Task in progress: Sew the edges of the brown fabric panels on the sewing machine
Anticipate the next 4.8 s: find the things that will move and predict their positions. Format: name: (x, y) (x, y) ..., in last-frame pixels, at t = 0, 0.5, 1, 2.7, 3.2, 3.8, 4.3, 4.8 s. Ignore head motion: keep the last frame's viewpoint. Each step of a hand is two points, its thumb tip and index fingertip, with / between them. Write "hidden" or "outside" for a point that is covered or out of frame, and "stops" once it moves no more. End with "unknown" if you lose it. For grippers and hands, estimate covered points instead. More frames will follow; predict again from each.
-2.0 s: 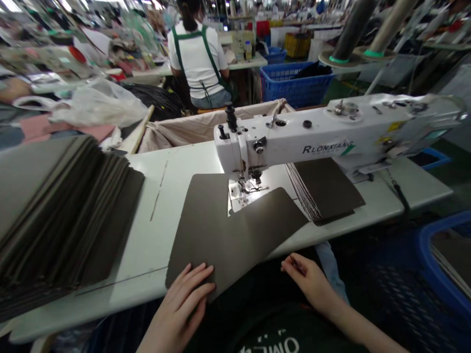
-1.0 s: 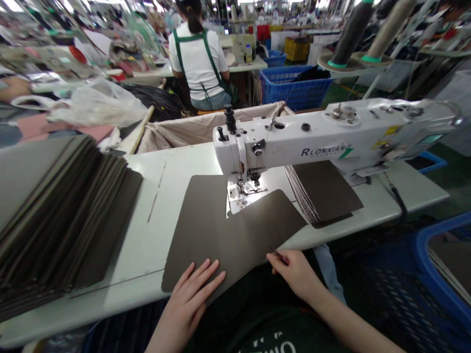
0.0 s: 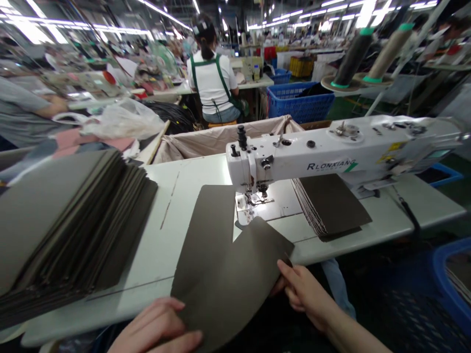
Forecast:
brown fabric panel: (235, 279) (185, 259) (193, 239) hidden (60, 188) stops
brown fabric panel: hidden hidden hidden (333, 203) (333, 203) (227, 269) (234, 258) (237, 252)
small thread snips: (250, 233) (231, 215) (255, 252) hidden hidden hidden hidden hidden
right hand: (280, 265)/(278, 290) (222, 223)/(224, 216) (252, 251)/(241, 246) unknown

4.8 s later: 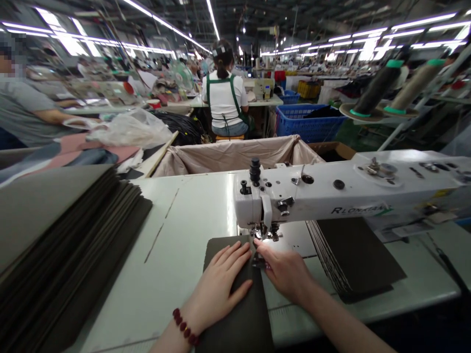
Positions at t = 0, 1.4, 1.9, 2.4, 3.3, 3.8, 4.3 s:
brown fabric panel: (237, 304) (238, 301) (235, 304) (237, 296) (235, 264) (232, 236) (228, 218)

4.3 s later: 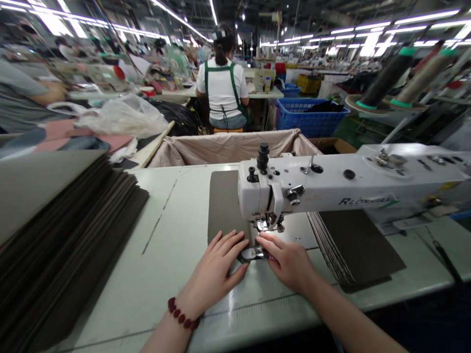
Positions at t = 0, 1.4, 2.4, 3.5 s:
brown fabric panel: (228, 210) (226, 195) (210, 229) (213, 319)
left hand: (245, 264)/(251, 242) (244, 254)/(242, 226) (214, 262)/(206, 238) (295, 337)/(297, 338)
right hand: (273, 257)/(258, 239) (273, 257)/(259, 240) (275, 259)/(264, 249) outside

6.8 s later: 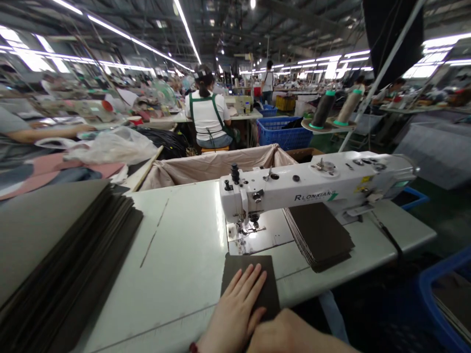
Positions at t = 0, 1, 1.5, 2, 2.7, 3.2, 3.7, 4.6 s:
brown fabric panel: (249, 304) (216, 302) (226, 291) (227, 288) (226, 290) (227, 284) (224, 270) (222, 236)
left hand: (260, 307)/(267, 275) (222, 288)/(231, 264) (234, 262)/(238, 242) (234, 263)/(239, 243) (236, 260)/(240, 241) (232, 261)/(239, 245) stops
right hand: outside (252, 253)/(239, 239) (256, 255)/(244, 240) stops

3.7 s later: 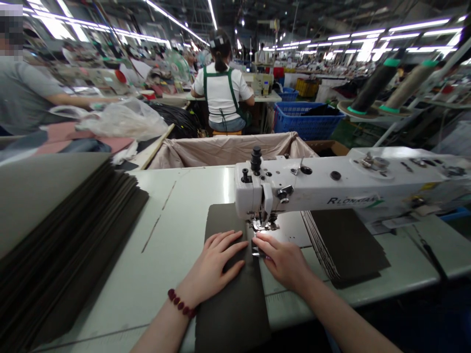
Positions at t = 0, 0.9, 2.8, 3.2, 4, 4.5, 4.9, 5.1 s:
brown fabric panel: (231, 270) (231, 231) hidden hidden hidden (171, 286) (190, 316) (203, 316)
right hand: (269, 257)/(253, 240) (268, 256)/(254, 240) (268, 252)/(263, 246) unknown

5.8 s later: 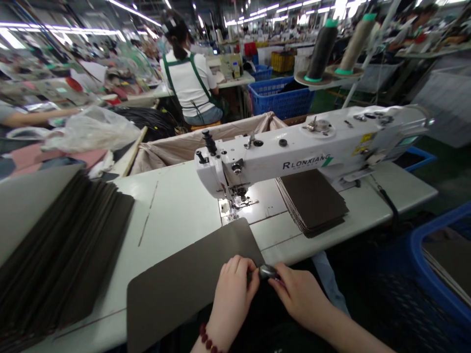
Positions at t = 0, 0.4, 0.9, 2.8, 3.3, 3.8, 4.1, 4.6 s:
brown fabric panel: (193, 282) (191, 282) (179, 288) outside stops
brown fabric panel: (313, 198) (313, 198) (313, 198) (313, 198) (319, 196) (256, 266) (216, 286) (218, 261)
small thread snips: (269, 273) (267, 269) (263, 265) hidden (316, 237) (255, 230) (227, 227) hidden
left hand: (253, 272)/(255, 275) (255, 273)/(255, 277) (241, 266)/(241, 270) unknown
right hand: (274, 281)/(276, 282) (270, 276)/(272, 281) (262, 267)/(258, 255) (313, 234)/(304, 215) (322, 246)/(312, 231) unknown

